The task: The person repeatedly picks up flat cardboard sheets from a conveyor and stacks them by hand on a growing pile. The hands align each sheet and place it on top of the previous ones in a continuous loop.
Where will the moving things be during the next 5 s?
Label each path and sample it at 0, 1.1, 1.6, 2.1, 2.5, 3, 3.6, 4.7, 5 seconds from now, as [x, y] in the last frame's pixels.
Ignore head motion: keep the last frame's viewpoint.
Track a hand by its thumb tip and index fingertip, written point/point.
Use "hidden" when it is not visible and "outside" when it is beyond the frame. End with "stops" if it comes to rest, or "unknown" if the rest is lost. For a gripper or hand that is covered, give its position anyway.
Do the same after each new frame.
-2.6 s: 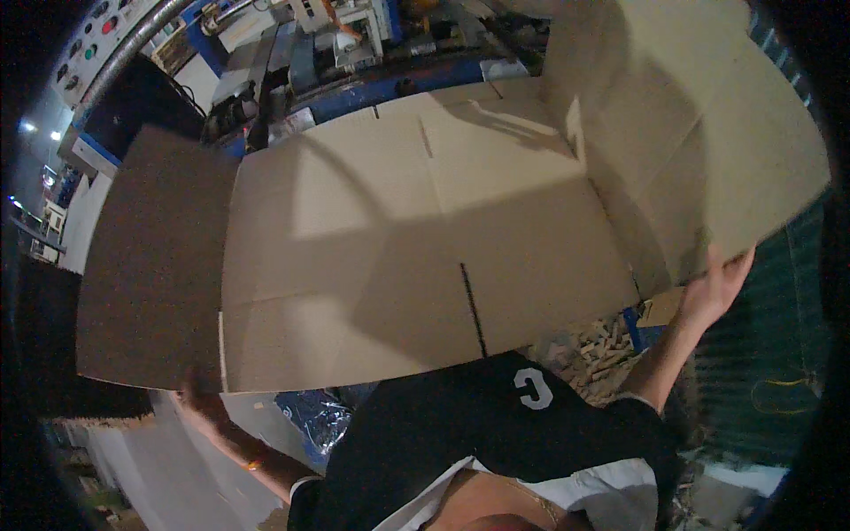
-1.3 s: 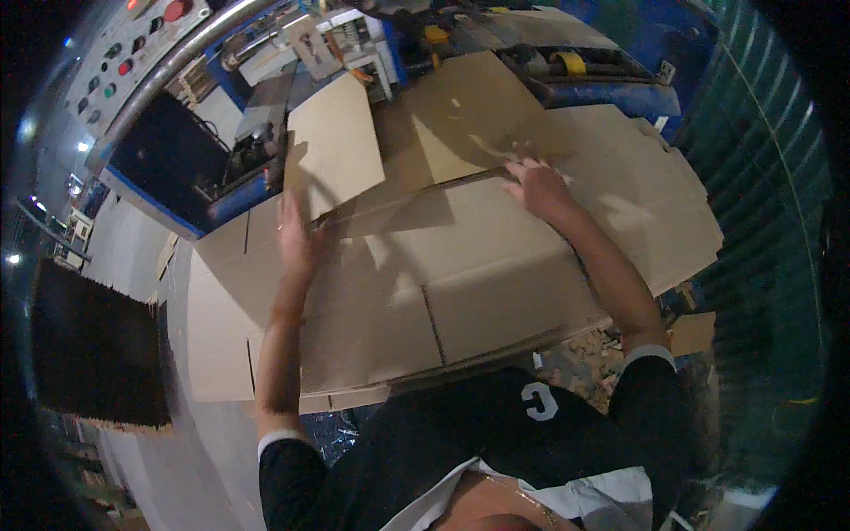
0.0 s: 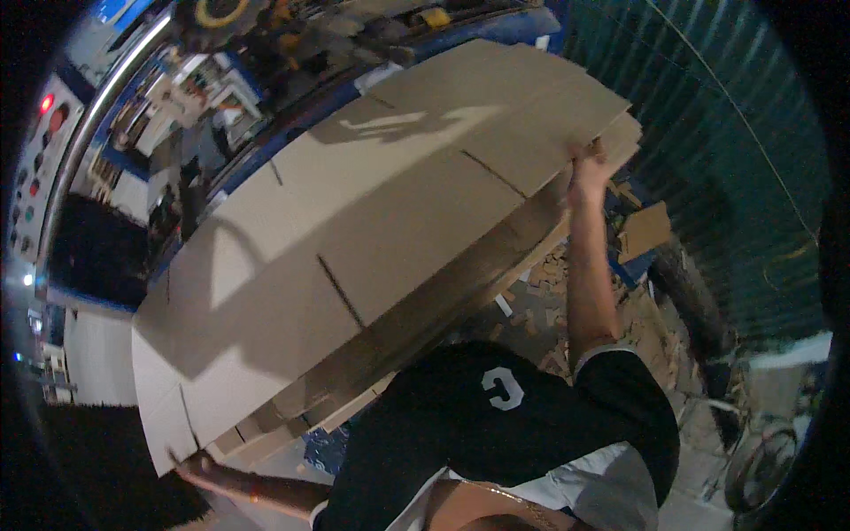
slotted brown cardboard sheet: [365, 219] [323, 241] [294, 168] [280, 112] hidden hidden hidden hidden hidden
slotted brown cardboard sheet: hidden [362, 240] [362, 240] [362, 240] [363, 219] [331, 231] [339, 246] [302, 144] [291, 94]
left hand: [175, 455]/[172, 444] [290, 396]/[285, 366] [233, 291]/[224, 260] [193, 352]/[169, 353] [221, 419]/[214, 435] [164, 437]/[164, 428] [296, 387]/[294, 356] [231, 252]/[211, 225] [197, 337]/[165, 341]
right hand: [575, 138]/[589, 130] [501, 253]/[473, 212] [414, 177]/[399, 137] [494, 155]/[505, 119] [563, 150]/[587, 136] [612, 105]/[619, 96] [493, 293]/[466, 292] [382, 162]/[371, 133] [470, 147]/[482, 112]

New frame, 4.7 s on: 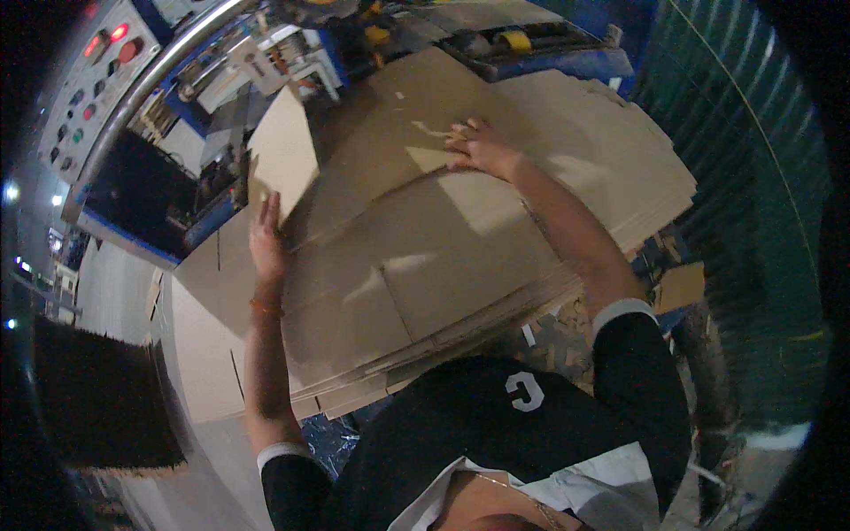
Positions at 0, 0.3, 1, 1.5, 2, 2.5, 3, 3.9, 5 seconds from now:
slotted brown cardboard sheet: [379, 139] [375, 88] hidden hidden hidden hidden hidden hidden hidden
slotted brown cardboard sheet: [405, 239] [405, 239] [395, 233] [382, 244] [402, 232] [367, 158] [381, 143] [353, 83] hidden
slotted brown cardboard sheet: hidden hidden hidden hidden [415, 247] [415, 247] [415, 247] [429, 220] [407, 227]
left hand: [282, 227]/[269, 196] [227, 300]/[193, 296] [177, 386]/[170, 394] [197, 400]/[196, 391] [313, 363]/[318, 332] [283, 271]/[279, 233] [270, 252]/[245, 226] [189, 375]/[178, 386] [319, 354]/[323, 325]
right hand: [450, 173]/[443, 142] [537, 177]/[553, 145] [631, 162]/[662, 146] [685, 168]/[700, 144] [516, 311]/[496, 297] [471, 200]/[460, 162] [436, 183]/[442, 150] [611, 205]/[645, 195] [525, 300]/[506, 272]

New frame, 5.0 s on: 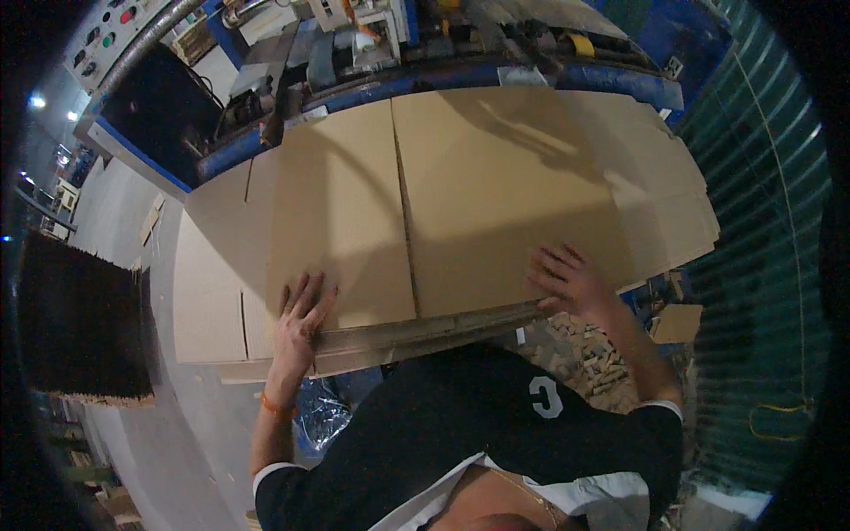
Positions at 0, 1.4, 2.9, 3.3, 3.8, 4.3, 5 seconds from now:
slotted brown cardboard sheet: [657, 192] [469, 203] [445, 208] [437, 146] [416, 95] [413, 41] hidden
slotted brown cardboard sheet: hidden hidden [660, 194] [660, 194] [660, 194] [491, 208] [448, 198]
left hand: [322, 315]/[333, 285] [206, 327]/[193, 334] [342, 327]/[353, 291] [315, 250]/[326, 210] [321, 162]/[300, 126] [215, 338]/[192, 347] [156, 332]/[148, 325]
right hand: [541, 302]/[529, 271] [660, 216]/[680, 214] [528, 317]/[513, 297] [512, 236]/[505, 183] [480, 146]/[484, 117] [647, 244]/[677, 239] [689, 226]/[714, 232]

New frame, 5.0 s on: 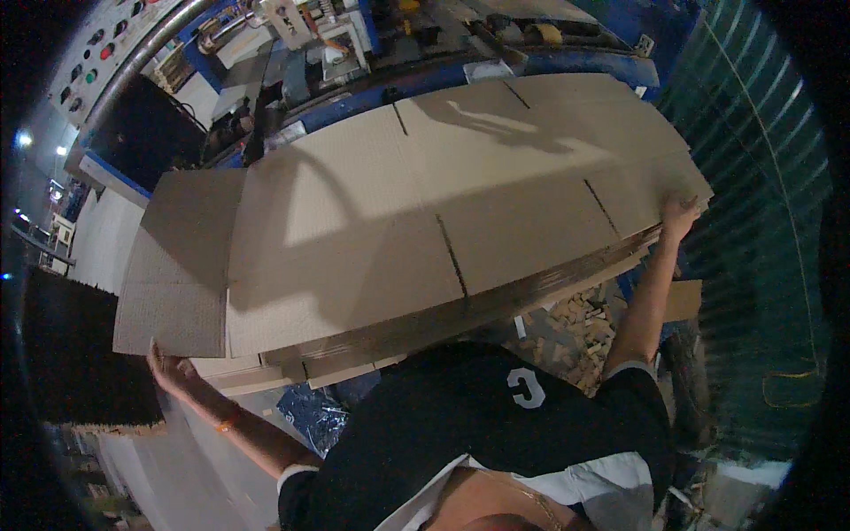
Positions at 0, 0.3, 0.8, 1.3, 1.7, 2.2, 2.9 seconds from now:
slotted brown cardboard sheet: [418, 192] [416, 197] [413, 212] [419, 195] [414, 183] [407, 184] [379, 110]
left hand: [156, 346]/[149, 341] [169, 329]/[165, 318] [335, 330]/[339, 294] [313, 315]/[296, 262] [270, 255]/[245, 239] [308, 286]/[270, 251] [302, 172]/[282, 141]
right hand: [672, 193]/[698, 196] [704, 160]/[710, 148] [529, 295]/[506, 291] [556, 163]/[560, 147] [556, 120]/[558, 130] [544, 157]/[553, 135] [496, 132]/[491, 106]

